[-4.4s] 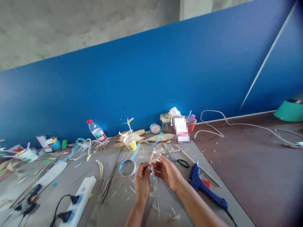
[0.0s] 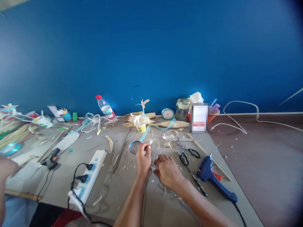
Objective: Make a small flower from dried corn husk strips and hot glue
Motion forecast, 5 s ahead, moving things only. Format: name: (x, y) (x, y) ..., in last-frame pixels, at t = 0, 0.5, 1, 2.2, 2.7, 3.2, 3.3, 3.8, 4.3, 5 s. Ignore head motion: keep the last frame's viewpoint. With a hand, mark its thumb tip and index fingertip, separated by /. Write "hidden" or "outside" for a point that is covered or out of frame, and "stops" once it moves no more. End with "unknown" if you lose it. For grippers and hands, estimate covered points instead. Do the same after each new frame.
small corn husk petal: (149, 143) (152, 148) (159, 150) (159, 149) (156, 147) (153, 146) (153, 146) (159, 150) (160, 153) (158, 160)
left hand: (149, 147)/(150, 145) (154, 150)/(155, 146) (158, 151)/(162, 152) (160, 151)/(160, 155) (160, 151)/(158, 158) (156, 149)/(155, 147) (156, 149)/(156, 147) (160, 150)/(160, 151) (157, 149)/(158, 152) (157, 155)/(155, 159)
right hand: (157, 168)/(156, 168) (166, 154)/(167, 158) (169, 151)/(169, 155) (169, 149)/(165, 149) (170, 150)/(167, 148) (166, 160)/(163, 158) (165, 159)/(164, 160) (169, 153)/(167, 152) (168, 152)/(167, 155) (164, 159)/(160, 161)

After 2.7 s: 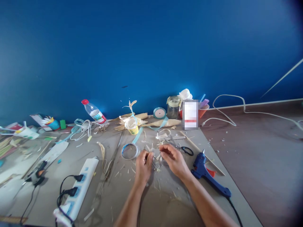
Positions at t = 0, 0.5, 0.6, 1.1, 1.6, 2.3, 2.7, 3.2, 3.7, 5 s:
small corn husk petal: (148, 149) (145, 148) (145, 148) (151, 152) (152, 155) (149, 164) (132, 160) (117, 168) (148, 166) (157, 153)
left hand: (152, 153)/(150, 161) (148, 151)/(147, 149) (148, 151)/(148, 149) (151, 152)/(153, 153) (149, 152)/(150, 155) (147, 159)/(147, 163) (130, 156)/(131, 160) (116, 161)/(120, 163) (149, 158)/(149, 160) (160, 157)/(158, 156)
right hand: (161, 152)/(159, 150) (160, 161)/(156, 160) (159, 161)/(158, 162) (161, 154)/(160, 154) (160, 154)/(159, 157) (157, 161)/(153, 163) (163, 151)/(164, 157) (160, 155)/(162, 162) (171, 148)/(165, 142) (200, 157)/(196, 153)

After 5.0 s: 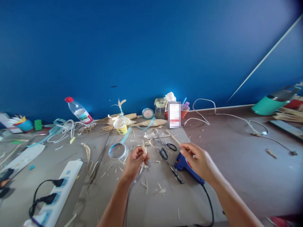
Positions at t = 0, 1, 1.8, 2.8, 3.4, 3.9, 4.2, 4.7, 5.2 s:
black-handled scissors: (165, 146) (167, 142) (148, 159) (145, 159) (145, 159) (145, 160) (145, 161) (145, 162) (148, 161)
small corn husk petal: (144, 150) (141, 150) (137, 149) stops
left hand: (147, 153)/(146, 153) (144, 151)/(144, 152) (140, 149)/(140, 149) (139, 148)/(138, 151) (139, 148)/(139, 153) (139, 148)/(138, 153) stops
right hand: (181, 150)/(178, 147) (169, 144)/(167, 141) (147, 164)/(145, 155) (148, 167)/(145, 160) (147, 167)/(144, 159) (147, 167)/(144, 159) (147, 167)/(143, 159) (146, 167)/(143, 161) (147, 164)/(145, 160)

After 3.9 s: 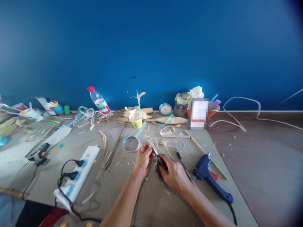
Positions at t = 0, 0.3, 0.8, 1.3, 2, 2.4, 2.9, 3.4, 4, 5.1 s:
black-handled scissors: (159, 158) (159, 160) (159, 160) (163, 160) (162, 158) (161, 159) (162, 159) (163, 159) stops
right hand: (161, 166)/(158, 157) (161, 166)/(157, 157) (160, 166)/(156, 159) (162, 164)/(160, 158) stops

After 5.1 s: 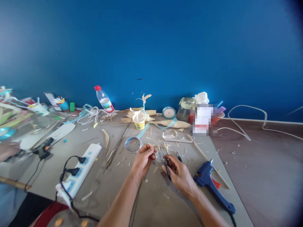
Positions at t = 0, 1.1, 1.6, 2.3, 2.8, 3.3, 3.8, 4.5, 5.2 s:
black-handled scissors: (166, 161) (164, 162) (162, 163) (163, 163) (177, 152) (182, 148) (179, 149) (174, 150) (180, 148)
small corn husk petal: (156, 149) (157, 149) (155, 148) (156, 148) (155, 148) (157, 146) (158, 147) (159, 147) (164, 152)
left hand: (156, 148)/(153, 151) (158, 150)/(155, 153) (158, 150)/(156, 153) (158, 150)/(155, 153) (158, 149)/(156, 152) (159, 151)/(158, 150) (160, 153)/(158, 151) (161, 154)/(159, 153) (166, 157)/(164, 157)
right hand: (164, 166)/(162, 160) (164, 167)/(161, 161) (164, 169)/(160, 162) (165, 168)/(160, 161) (176, 158)/(177, 151) (181, 155)/(184, 146) (180, 154)/(180, 147) (180, 154)/(179, 149) (167, 156)/(165, 156)

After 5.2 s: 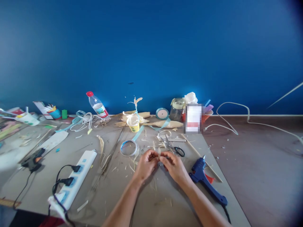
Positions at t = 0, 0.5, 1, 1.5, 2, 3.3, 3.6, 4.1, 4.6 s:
small corn husk petal: (159, 153) (170, 149) hidden hidden hidden (171, 155) (174, 153) (174, 153) (170, 155)
left hand: (161, 158)/(159, 158) (158, 158)/(156, 158) (143, 147)/(142, 146) (135, 147)/(134, 145) (151, 155)/(151, 156) (158, 154)/(156, 159) (162, 156)/(159, 161) (161, 157)/(161, 157) (159, 155)/(157, 156)
right hand: (162, 156)/(160, 157) (168, 153)/(168, 157) (161, 167)/(158, 169) (153, 173)/(149, 168) (156, 174)/(151, 172) (171, 158)/(172, 162) (173, 155)/(174, 160) (174, 155)/(175, 159) (169, 157)/(169, 161)

